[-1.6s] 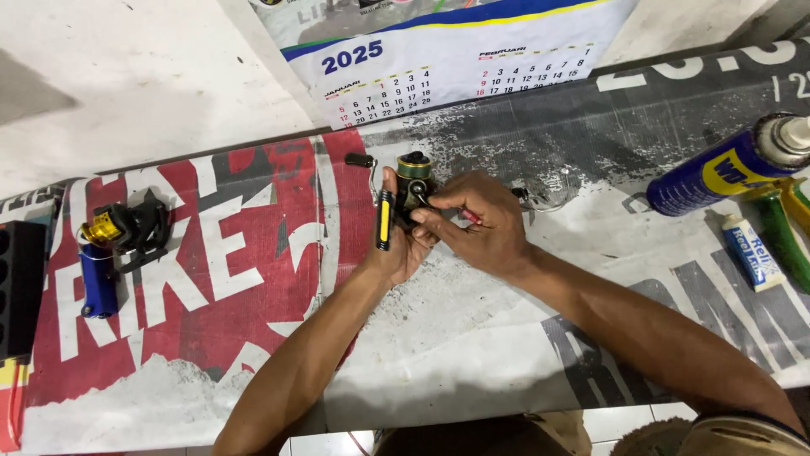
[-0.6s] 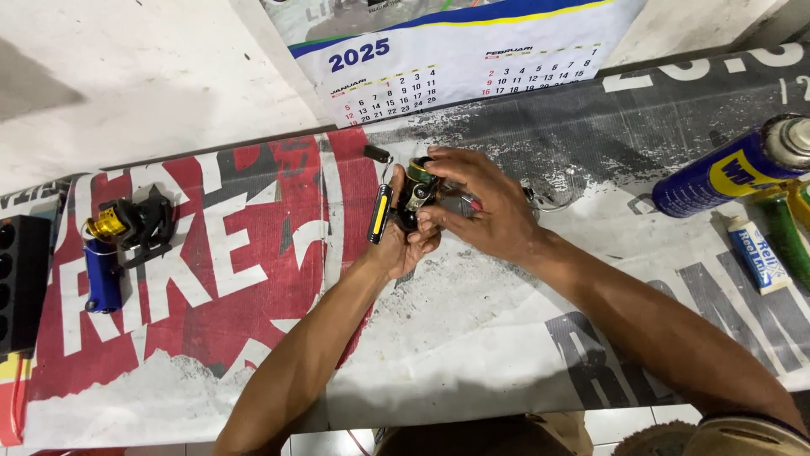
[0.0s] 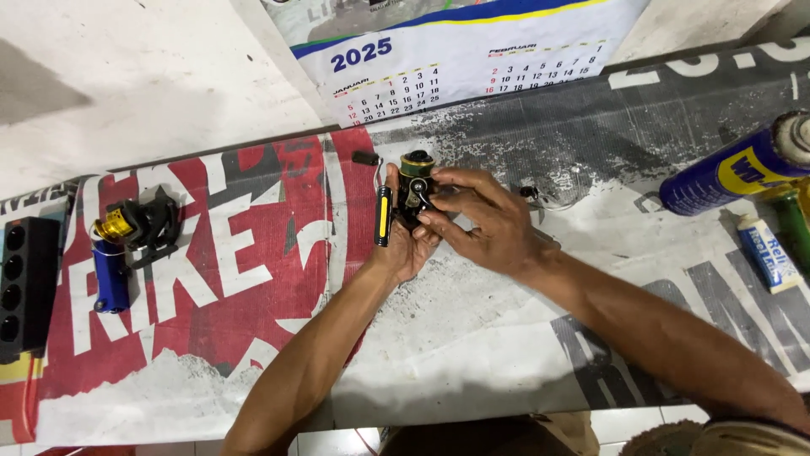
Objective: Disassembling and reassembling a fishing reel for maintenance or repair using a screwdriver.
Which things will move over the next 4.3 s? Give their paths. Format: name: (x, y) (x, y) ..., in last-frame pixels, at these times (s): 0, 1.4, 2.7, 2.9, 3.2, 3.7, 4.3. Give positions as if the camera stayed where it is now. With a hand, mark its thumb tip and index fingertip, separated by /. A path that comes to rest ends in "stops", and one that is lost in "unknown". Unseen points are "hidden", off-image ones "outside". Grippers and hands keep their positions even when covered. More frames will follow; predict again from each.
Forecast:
left hand: (404, 199)/(433, 176) (389, 176)/(442, 193) (391, 185)/(442, 195) (388, 185)/(438, 203) (390, 179)/(437, 205) (406, 209)/(423, 217) (409, 187)/(438, 196)
right hand: (429, 213)/(434, 201) (423, 228)/(431, 211) (436, 213)/(440, 196) (429, 220)/(430, 211) (434, 215)/(457, 147) (429, 217)/(433, 171) (425, 222)/(430, 209)

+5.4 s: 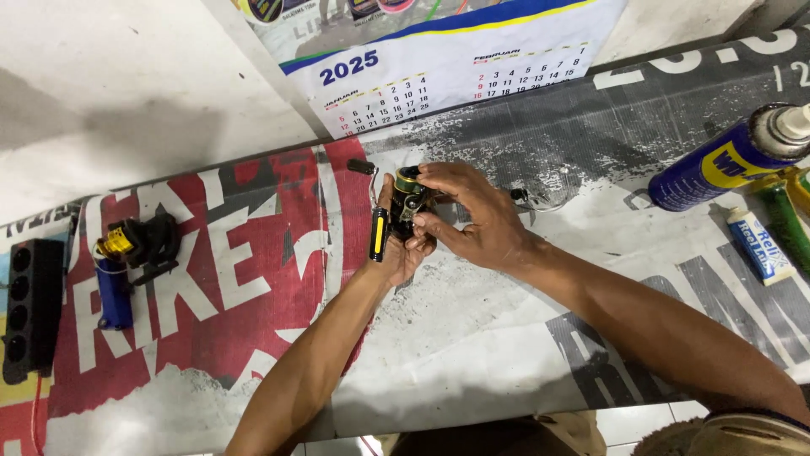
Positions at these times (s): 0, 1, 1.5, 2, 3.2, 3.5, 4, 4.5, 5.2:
left hand: (375, 185)/(418, 208) (383, 183)/(435, 199) (377, 180)/(446, 183) (376, 187)/(423, 204) (397, 205)/(421, 202) (392, 199)/(416, 188) (391, 196)/(434, 199) (382, 181)/(431, 194) (384, 179)/(429, 200)
right hand: (421, 212)/(424, 176) (418, 220)/(427, 213) (415, 219)/(428, 182) (425, 207)/(430, 166) (424, 208)/(425, 163) (421, 206)/(428, 174) (410, 220)/(423, 217) (417, 215)/(424, 210) (415, 216)/(423, 192)

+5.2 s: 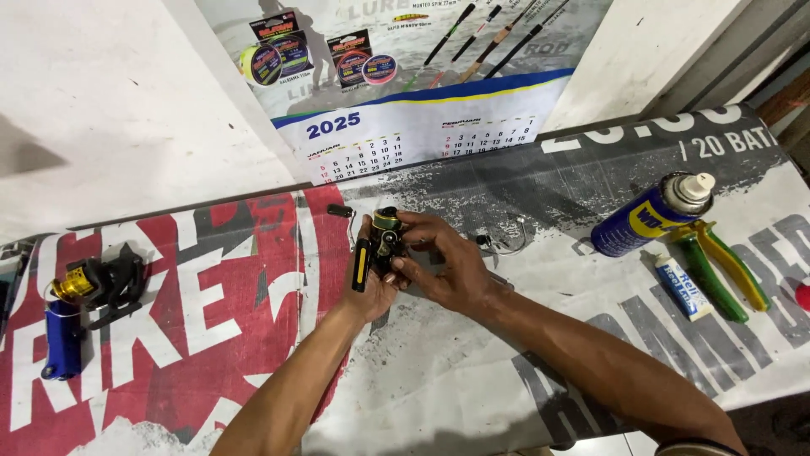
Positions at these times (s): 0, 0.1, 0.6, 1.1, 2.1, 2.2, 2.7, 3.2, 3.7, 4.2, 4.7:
black fishing reel with green and gold spool: (383, 242) (385, 244) (387, 245) (389, 240) (390, 240) (389, 238) (388, 235) (413, 253) (404, 247) stops
left hand: (363, 221)/(405, 241) (364, 219)/(405, 240) (368, 225)/(410, 232) (377, 233)/(408, 228) (413, 246)/(389, 212) (409, 245)/(383, 210) (411, 242)/(385, 204) (435, 262)/(411, 213) (426, 257)/(406, 206) (423, 250)/(405, 210) (426, 254)/(407, 214)
right hand: (395, 255)/(403, 233) (399, 259)/(406, 221) (413, 250)/(411, 216) (488, 174)/(488, 152) (435, 233)/(427, 213) (438, 232)/(428, 206) (466, 204)/(457, 186) (454, 241)/(452, 246) (437, 240)/(438, 250) (442, 238)/(440, 241) (442, 228)/(432, 222)

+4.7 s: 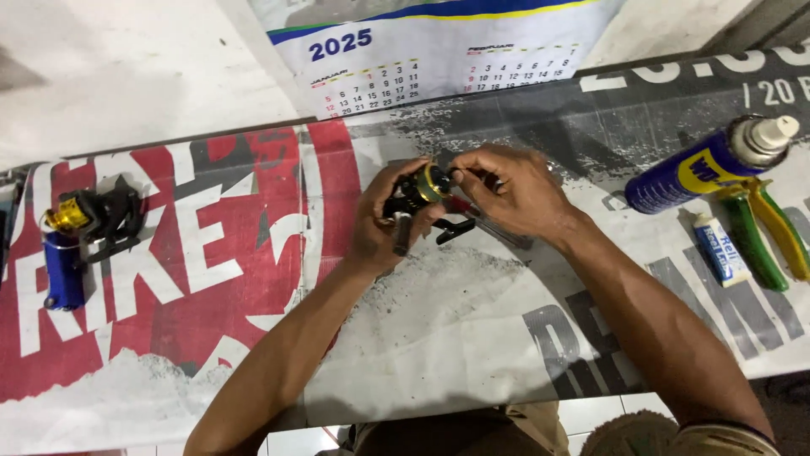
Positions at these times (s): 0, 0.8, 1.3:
black fishing reel with green and gold spool: (418, 194) (395, 182) (401, 191)
left hand: (443, 204)/(425, 157) (370, 170)/(395, 151) (411, 196)/(403, 159)
right hand: (462, 176)/(451, 168) (513, 203)/(514, 195) (513, 185)/(510, 177)

